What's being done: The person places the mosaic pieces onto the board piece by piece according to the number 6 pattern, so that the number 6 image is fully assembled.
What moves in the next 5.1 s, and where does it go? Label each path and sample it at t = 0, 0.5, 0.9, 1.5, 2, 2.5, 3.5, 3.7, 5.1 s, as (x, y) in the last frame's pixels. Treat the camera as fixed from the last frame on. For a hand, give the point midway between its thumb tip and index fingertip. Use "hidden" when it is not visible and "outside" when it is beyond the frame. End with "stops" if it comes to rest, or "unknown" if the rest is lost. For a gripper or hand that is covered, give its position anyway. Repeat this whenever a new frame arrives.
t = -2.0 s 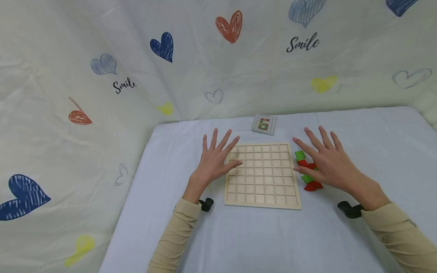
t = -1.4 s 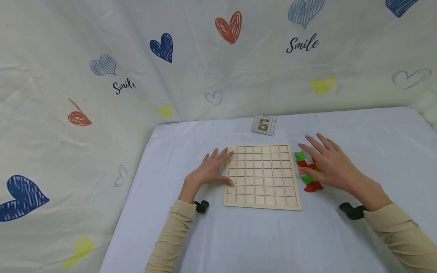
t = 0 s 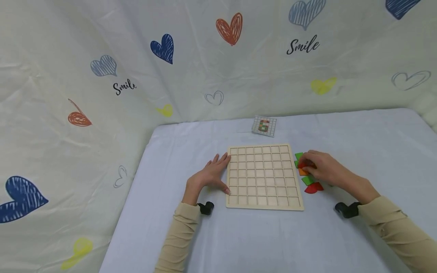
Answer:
red quarter-circle tile: (302, 164) (299, 160) (293, 159) (277, 155) (269, 156) stops
right hand: (308, 169) (303, 162) (297, 161) (282, 158) (273, 156) (271, 156) (288, 157) (296, 158) (305, 157)

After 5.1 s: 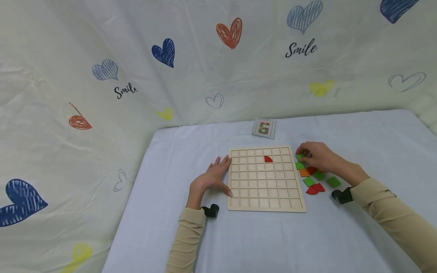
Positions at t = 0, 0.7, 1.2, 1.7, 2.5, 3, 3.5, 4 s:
orange square tile: hidden hidden (322, 168) (322, 168) (322, 169) (319, 166) (307, 161) (290, 160)
right hand: (305, 158) (306, 158) (320, 160) (327, 168) (325, 170) (321, 167) (311, 162) (296, 161)

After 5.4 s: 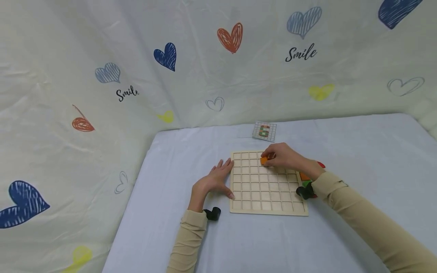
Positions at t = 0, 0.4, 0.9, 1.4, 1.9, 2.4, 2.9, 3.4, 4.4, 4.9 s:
red quarter-circle tile: (322, 165) (322, 165) (322, 165) (322, 165) (322, 165) (322, 165) (322, 165) (319, 163) (313, 160) (304, 159)
right hand: (269, 161) (267, 163) (267, 163) (277, 162) (293, 164) (309, 166) (319, 168) (324, 167) (317, 163) (307, 161)

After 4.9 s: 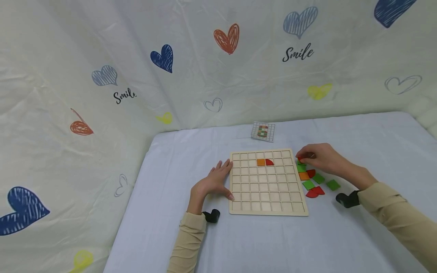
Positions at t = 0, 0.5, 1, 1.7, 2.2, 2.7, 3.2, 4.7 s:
red quarter-circle tile: (302, 159) (286, 159) (277, 160) (259, 160) (253, 162) stops
right hand: (305, 160) (290, 160) (280, 160) (264, 160) (256, 161) (255, 162) (255, 163) (288, 161)

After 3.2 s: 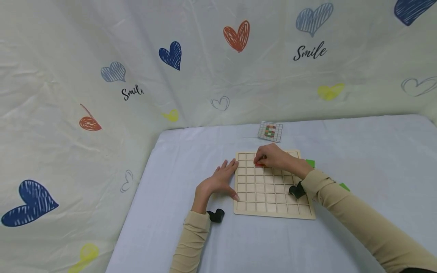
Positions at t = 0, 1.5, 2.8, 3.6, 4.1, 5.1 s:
green square tile: (311, 163) hidden (309, 164) (308, 162) (308, 162) (294, 166)
right hand: (262, 163) (296, 163) (315, 164) (312, 162) (314, 162) (301, 167)

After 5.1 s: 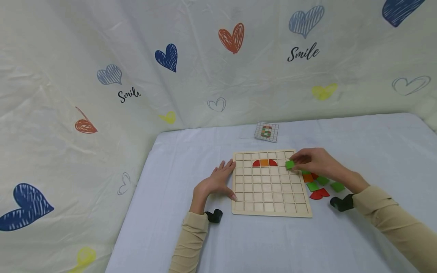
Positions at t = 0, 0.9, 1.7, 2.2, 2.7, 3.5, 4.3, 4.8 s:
green square tile: (290, 165) (272, 167) (258, 170) stops
right hand: (297, 166) (280, 167) (265, 170) (264, 171) (268, 167) (310, 167) (313, 171) (319, 174)

